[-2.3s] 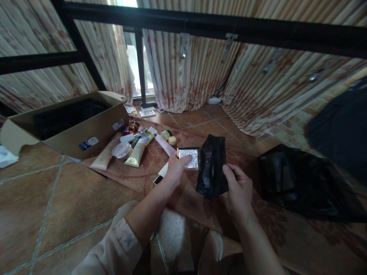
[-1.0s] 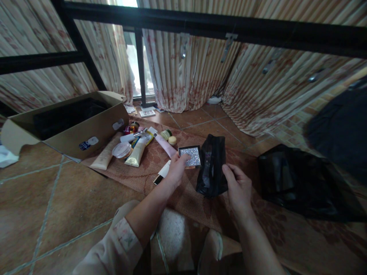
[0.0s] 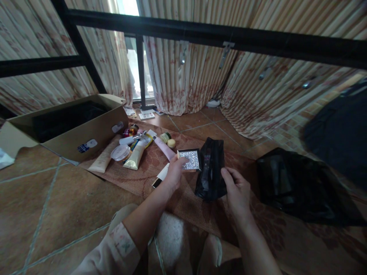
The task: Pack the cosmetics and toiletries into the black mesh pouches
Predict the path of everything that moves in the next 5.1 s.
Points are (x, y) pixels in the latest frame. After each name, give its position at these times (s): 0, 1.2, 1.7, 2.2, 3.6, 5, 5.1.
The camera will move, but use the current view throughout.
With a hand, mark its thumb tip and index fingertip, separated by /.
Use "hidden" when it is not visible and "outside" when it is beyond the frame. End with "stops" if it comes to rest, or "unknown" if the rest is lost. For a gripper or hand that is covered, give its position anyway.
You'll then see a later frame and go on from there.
glittery square compact: (189, 160) (190, 162) (190, 161) (190, 161) (190, 161) (202, 163) (198, 163)
left hand: (189, 161)/(189, 157) (193, 164)/(192, 159) (194, 164)/(191, 158) (195, 164)/(191, 158) (194, 163)/(191, 158) (207, 166)/(203, 157) (199, 164)/(198, 158)

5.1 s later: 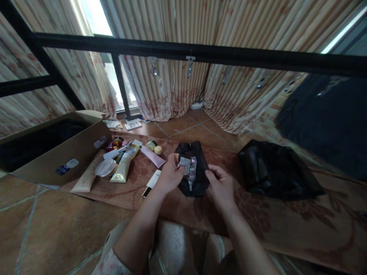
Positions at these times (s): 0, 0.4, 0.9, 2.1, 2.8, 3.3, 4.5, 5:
glittery square compact: (185, 166) (189, 170) (194, 167) (199, 167) stops
white bottle with gold cap: (151, 183) (151, 183) (151, 183) (167, 170) (163, 177) (163, 184) stops
pale pink tube: (153, 157) (153, 157) (153, 157) (153, 157) (153, 157) (146, 155) (157, 179) (157, 179)
green-lidded jar: (151, 145) (151, 145) (151, 145) (151, 145) (151, 145) (151, 145) (152, 147) (162, 162)
small yellow round jar: (158, 150) (158, 150) (158, 150) (158, 150) (158, 150) (158, 150) hidden (170, 162)
left hand: (185, 167)/(182, 161) (185, 170)/(183, 160) (198, 163)/(197, 160) (169, 162)/(173, 168) (159, 174)/(159, 171) (157, 165)/(160, 161) (162, 151)/(156, 147) (165, 160)/(163, 162)
right hand: (206, 171)/(204, 167) (208, 170)/(205, 167) (209, 169)/(206, 166) (213, 166)/(211, 165) (211, 168)/(210, 166) (214, 167)/(213, 166) (211, 165)/(209, 164) (216, 165)/(211, 165)

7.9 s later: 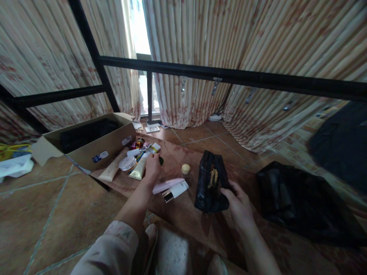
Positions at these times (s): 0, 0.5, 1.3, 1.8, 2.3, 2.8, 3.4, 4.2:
white bottle with gold cap: (176, 191) (180, 188) (197, 180) (195, 188) stops
pale pink tube: (169, 185) (173, 184) (194, 178) (189, 186) stops
green-lidded jar: (160, 161) (155, 162) (155, 162) (155, 162) (155, 162) (160, 163) (167, 164) (169, 167)
small yellow round jar: (185, 169) (185, 169) (185, 169) (185, 167) (183, 174) (180, 180) stops
pale gold tube: (138, 169) (138, 169) (138, 169) (138, 169) (138, 169) (138, 169) (144, 176) (160, 164)
left hand: (160, 165)/(160, 156) (180, 199)/(174, 180) (194, 183)/(193, 179) (188, 170)/(186, 163) (191, 173)/(189, 178) (166, 160)/(162, 151) (167, 163)/(158, 158) (159, 158)/(152, 156)

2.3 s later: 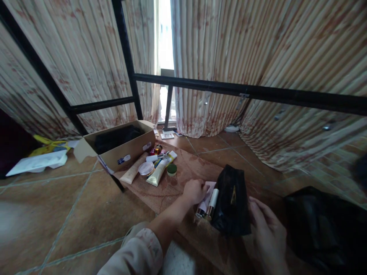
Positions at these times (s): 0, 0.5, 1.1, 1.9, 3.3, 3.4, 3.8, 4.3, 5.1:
green-lidded jar: (171, 170) (177, 171) (183, 173) (185, 176) (194, 177) stops
pale gold tube: (157, 174) (157, 174) (161, 182) (177, 172) (175, 186) (180, 183) stops
bright yellow and white packet: (170, 158) (170, 158) (168, 162) (171, 162) (171, 173) stops
long beige tube: (132, 171) (132, 171) (132, 171) (132, 171) (132, 171) (132, 171) (132, 171) (131, 164) (135, 163)
left hand: (208, 186)/(205, 190) (183, 169)/(180, 160) (184, 171)/(175, 166) (176, 166)/(169, 163) (195, 180)/(193, 170) (202, 185)/(202, 176) (164, 164)/(154, 156) (125, 166)/(113, 170) (152, 169)/(142, 162)

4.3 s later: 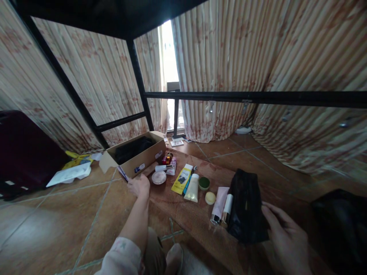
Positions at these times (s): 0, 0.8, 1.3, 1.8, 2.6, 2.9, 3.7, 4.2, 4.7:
round pink powder case: (159, 177) (161, 178) (162, 178) (170, 186) (185, 179) stops
left hand: (141, 174)/(131, 178) (165, 176)/(156, 169) (167, 183)/(157, 176) (173, 199)/(168, 184) (188, 187)/(181, 170) (189, 188)/(180, 170) (166, 177)/(167, 167) (164, 168)/(162, 164) (161, 167)/(158, 164)

